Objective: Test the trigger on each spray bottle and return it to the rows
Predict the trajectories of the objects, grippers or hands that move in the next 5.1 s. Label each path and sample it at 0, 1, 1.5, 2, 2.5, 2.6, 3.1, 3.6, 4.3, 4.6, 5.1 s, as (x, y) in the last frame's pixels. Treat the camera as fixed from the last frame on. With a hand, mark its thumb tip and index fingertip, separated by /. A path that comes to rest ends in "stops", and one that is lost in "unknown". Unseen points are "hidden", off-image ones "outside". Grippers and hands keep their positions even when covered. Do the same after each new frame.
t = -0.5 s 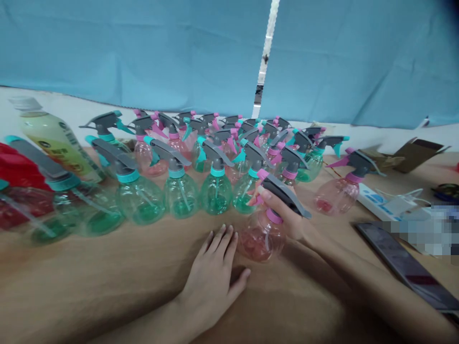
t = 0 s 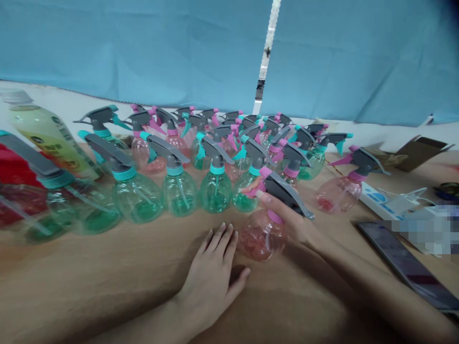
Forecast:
right hand: (258, 195)/(255, 201) (260, 198)/(250, 187) (259, 198)/(251, 193) (260, 196)/(252, 191) (262, 197)/(262, 204) (262, 196)/(264, 205) (263, 197)/(266, 205) (261, 199)/(252, 190) (261, 200)/(255, 197) (260, 202)/(254, 199) (259, 203)/(252, 199)

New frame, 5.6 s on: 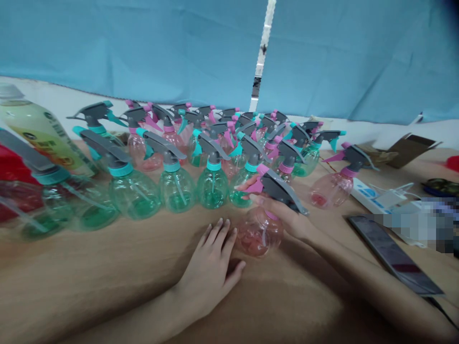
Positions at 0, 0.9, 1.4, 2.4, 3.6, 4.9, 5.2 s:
right hand: (254, 198)/(248, 193) (252, 198)/(247, 194) (253, 200)/(245, 192) (253, 200)/(245, 193) (254, 198)/(256, 205) (254, 198)/(247, 193) (255, 198)/(248, 190)

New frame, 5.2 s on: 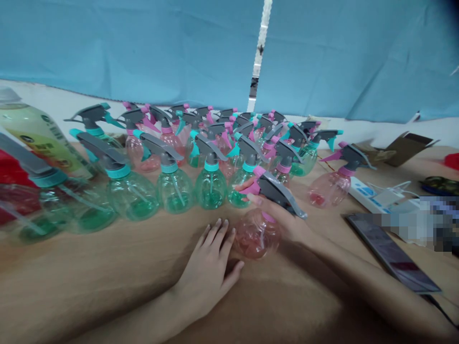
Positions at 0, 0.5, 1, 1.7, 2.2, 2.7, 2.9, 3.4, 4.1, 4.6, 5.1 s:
pink spray bottle with grey head: (261, 224) (261, 223) (262, 223) (260, 227) (259, 226) (295, 208) (308, 202) (309, 187) (305, 180) (300, 177) (306, 177)
left hand: (240, 263)/(235, 233) (239, 263)/(234, 232) (240, 262)/(235, 232) (240, 262)/(235, 233) (239, 261)/(235, 235) (238, 257)/(236, 229) (238, 257)/(237, 227) (238, 253)/(237, 225) (235, 247)/(234, 225) (228, 248)/(231, 229) (245, 241)/(248, 223)
right hand: (251, 199)/(245, 191) (251, 199)/(244, 190) (251, 197)/(255, 205) (251, 201)/(245, 201) (243, 217)/(240, 201) unknown

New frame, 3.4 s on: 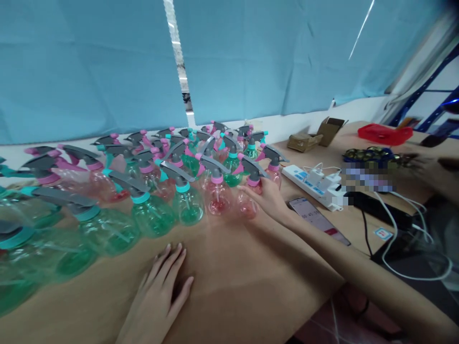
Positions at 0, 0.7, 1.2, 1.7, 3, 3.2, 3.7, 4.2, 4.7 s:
pink spray bottle with grey head: (249, 193) (247, 186) (240, 185) (246, 185) stops
pink spray bottle with grey head: (273, 170) (273, 170) (273, 170) (273, 170) (263, 239) (230, 251) (150, 286) (164, 267) (179, 254)
left hand: (189, 279)/(186, 251) (186, 274)/(185, 251) (183, 277)/(186, 254) (199, 263)/(203, 242) (261, 261)/(251, 220) (236, 275)/(225, 234) (172, 310)/(157, 263) (170, 303)/(160, 262) (170, 298)/(165, 264)
right hand: (241, 187)/(248, 188) (239, 179)/(245, 179) (240, 176)/(244, 173) (275, 169)/(280, 166) (257, 246)/(267, 229) (218, 274)/(233, 247) (58, 321)/(73, 281) (120, 261)/(127, 253) (143, 243)/(158, 245)

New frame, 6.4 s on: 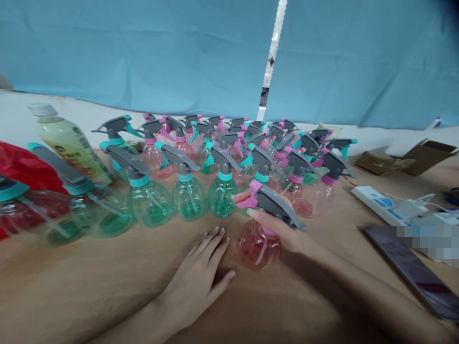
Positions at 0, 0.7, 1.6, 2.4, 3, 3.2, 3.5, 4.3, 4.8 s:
right hand: (250, 215)/(242, 199) (249, 214)/(243, 201) (251, 207)/(253, 218) (250, 213)/(243, 201) (250, 214)/(243, 201) (249, 214)/(243, 200) (250, 215)/(244, 202) (250, 209)/(250, 215) (248, 212)/(244, 205)

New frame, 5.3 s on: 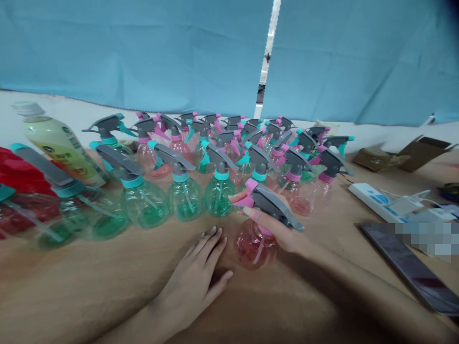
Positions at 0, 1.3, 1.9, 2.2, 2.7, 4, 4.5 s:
right hand: (246, 213)/(240, 204) (247, 212)/(244, 206) (250, 207)/(253, 214) (249, 210)/(247, 210) (249, 214)/(243, 203) (248, 214)/(244, 206) (249, 208)/(254, 216)

